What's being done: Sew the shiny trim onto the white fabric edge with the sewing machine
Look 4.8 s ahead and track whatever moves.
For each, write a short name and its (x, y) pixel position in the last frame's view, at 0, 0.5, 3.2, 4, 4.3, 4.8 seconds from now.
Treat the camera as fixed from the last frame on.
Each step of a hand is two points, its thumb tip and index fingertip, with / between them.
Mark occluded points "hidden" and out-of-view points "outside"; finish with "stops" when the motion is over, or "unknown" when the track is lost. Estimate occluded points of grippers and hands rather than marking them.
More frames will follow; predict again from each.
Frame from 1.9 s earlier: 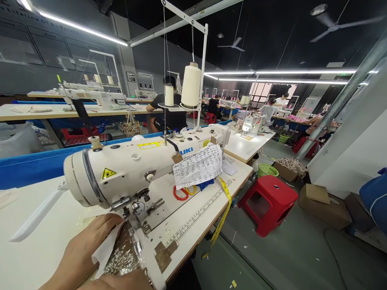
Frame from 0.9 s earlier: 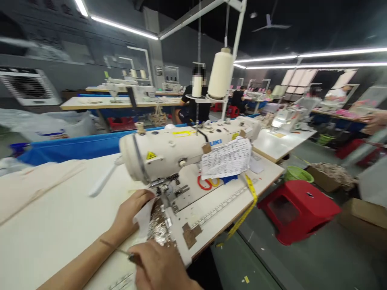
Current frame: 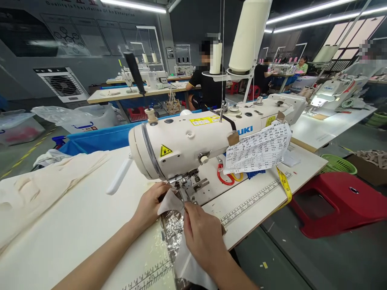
white fabric piece: (183, 242) (183, 239) (196, 256) (185, 252) (181, 249) (176, 242)
wooden-handled awl: (184, 205) (189, 199) (217, 254) (196, 233) (191, 226) (186, 222)
left hand: (173, 193)/(175, 194) (174, 193)/(173, 192) (171, 203)/(182, 197) (169, 203)/(179, 196) (170, 204)/(180, 200) (170, 204)/(178, 194)
right hand: (189, 215)/(183, 206) (188, 213)/(183, 204) (209, 257)/(205, 254) (201, 237)/(190, 230) (198, 230)/(187, 224) (193, 227)/(183, 220)

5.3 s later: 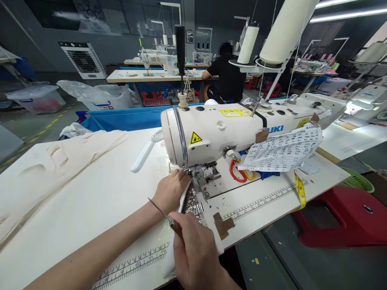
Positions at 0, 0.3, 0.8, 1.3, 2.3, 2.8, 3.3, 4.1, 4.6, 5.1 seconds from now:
white fabric piece: (177, 222) (190, 212) (186, 205) (186, 205) (186, 205) (186, 204) (187, 213) (196, 228) (197, 226) (196, 212)
wooden-handled awl: (172, 223) (205, 205) (200, 196) (199, 195) (199, 195) (198, 194) (201, 206) (209, 231) (205, 218) (199, 215)
left hand: (187, 179)/(187, 184) (184, 177)/(188, 181) (185, 177)/(188, 182) (186, 178)/(187, 182) (187, 180)/(185, 181) (185, 178)/(181, 182) (182, 183)/(191, 184) (187, 197)/(193, 184) (189, 201)/(194, 185) (191, 207)/(196, 190)
right hand: (181, 231)/(169, 217) (205, 208)/(204, 197) (204, 200)/(199, 192) (202, 200)/(199, 192) (201, 200)/(198, 191) (201, 200)/(198, 191) (206, 212)/(202, 201) (217, 238)/(206, 223) (214, 225)/(203, 215) (208, 220)/(198, 211)

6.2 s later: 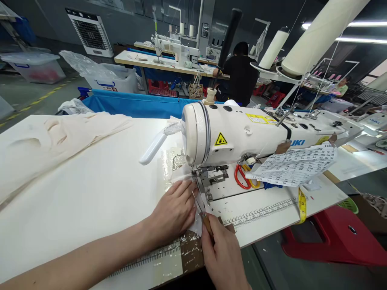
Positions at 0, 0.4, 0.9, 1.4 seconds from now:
white fabric piece: (193, 201) (190, 189) (183, 175) (181, 169)
wooden-handled awl: (206, 221) (227, 232) (228, 230) (227, 226)
right hand: (209, 226)/(199, 222) (223, 233)/(215, 226) (223, 229)/(216, 224) (226, 228)/(224, 211)

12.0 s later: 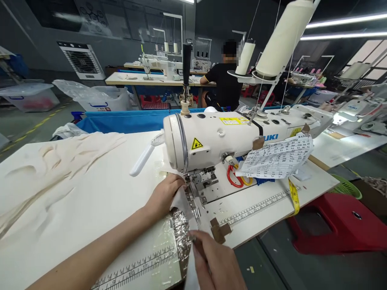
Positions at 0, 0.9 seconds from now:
wooden-handled awl: (197, 244) (196, 200)
right hand: (196, 248)/(187, 234) (199, 212)/(194, 200)

